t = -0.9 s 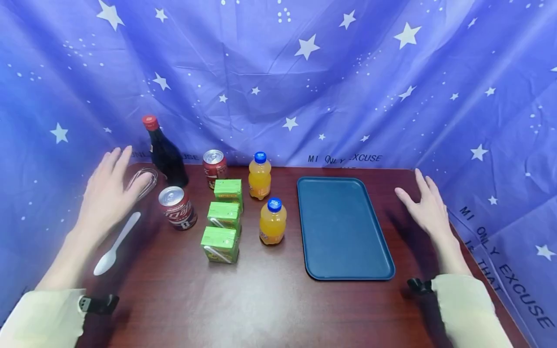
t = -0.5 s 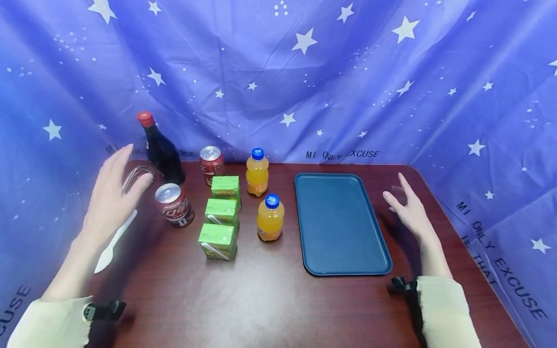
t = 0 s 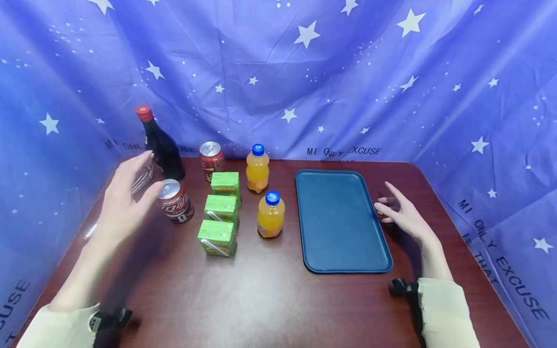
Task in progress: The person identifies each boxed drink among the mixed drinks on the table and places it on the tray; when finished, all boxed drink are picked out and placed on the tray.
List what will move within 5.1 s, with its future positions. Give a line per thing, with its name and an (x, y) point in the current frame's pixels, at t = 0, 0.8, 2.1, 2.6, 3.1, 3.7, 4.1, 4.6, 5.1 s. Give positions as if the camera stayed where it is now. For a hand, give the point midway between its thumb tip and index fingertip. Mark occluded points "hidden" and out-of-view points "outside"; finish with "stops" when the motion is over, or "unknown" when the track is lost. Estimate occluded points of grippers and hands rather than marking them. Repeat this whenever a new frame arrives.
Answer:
green drink carton: (218, 238) (218, 238) (218, 239) (218, 239) (216, 241) (218, 240) (221, 234) (222, 211) (233, 194)
left hand: (158, 169) (199, 199) (215, 232) (215, 234) (212, 235) (214, 233) (217, 224) (215, 199) (230, 181)
right hand: (386, 194) (376, 207) stops

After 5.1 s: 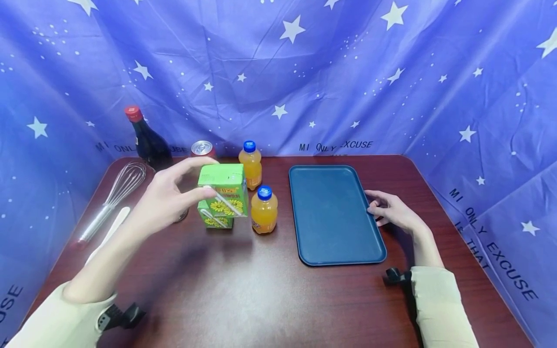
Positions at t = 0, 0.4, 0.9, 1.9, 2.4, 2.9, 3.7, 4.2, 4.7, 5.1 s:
green drink carton: (224, 189) (238, 170) (256, 155) (312, 142) (327, 145) (333, 156) (327, 169) stops
left hand: (220, 177) (234, 156) (254, 140) (316, 127) (333, 133) (338, 144) (332, 158) (331, 159) (328, 156) (335, 147)

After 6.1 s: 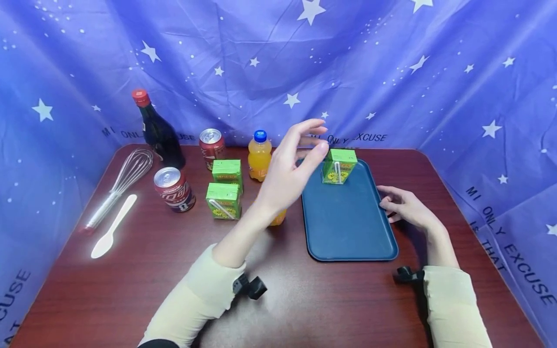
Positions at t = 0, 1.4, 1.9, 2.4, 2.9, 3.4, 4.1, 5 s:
left hand: (330, 133) (232, 181) (229, 188) (228, 192) (228, 196) (227, 197) (230, 197) (225, 184)

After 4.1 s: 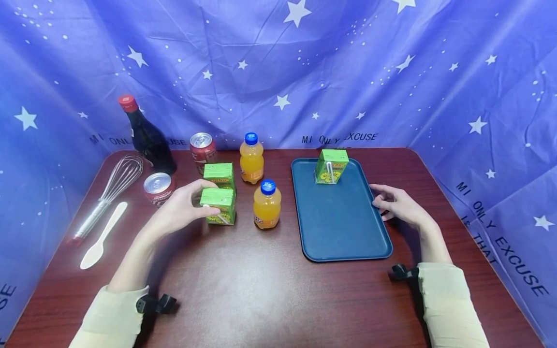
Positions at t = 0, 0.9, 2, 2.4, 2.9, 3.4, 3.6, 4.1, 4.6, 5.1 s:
green drink carton: (218, 207) (214, 197) (227, 164) (242, 153) (268, 147) (293, 146) (305, 150) (322, 158) (326, 162) (334, 170)
left hand: (222, 200) (216, 188) (232, 153) (246, 142) (271, 137) (297, 137) (309, 140) (327, 150) (331, 154) (340, 161)

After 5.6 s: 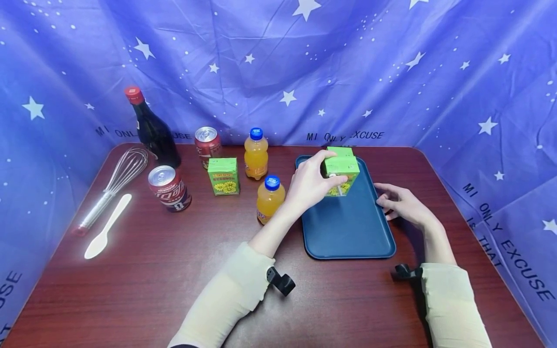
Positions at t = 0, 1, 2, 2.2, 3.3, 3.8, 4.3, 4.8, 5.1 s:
left hand: (347, 164) (347, 173) (348, 176) (348, 176) (362, 162) (349, 146) (324, 134) (282, 136) (261, 140)

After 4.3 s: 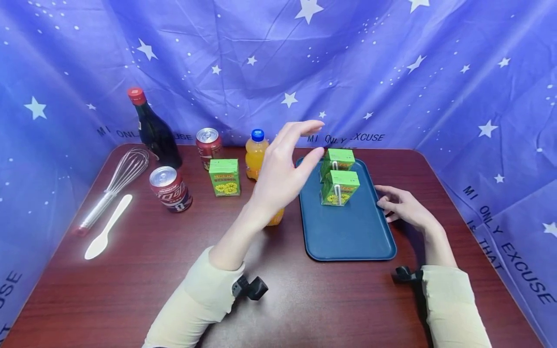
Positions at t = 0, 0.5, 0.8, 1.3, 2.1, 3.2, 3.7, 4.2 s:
left hand: (327, 135) (285, 137) (263, 141) (237, 148) (228, 154) (230, 163) (228, 167) (228, 169)

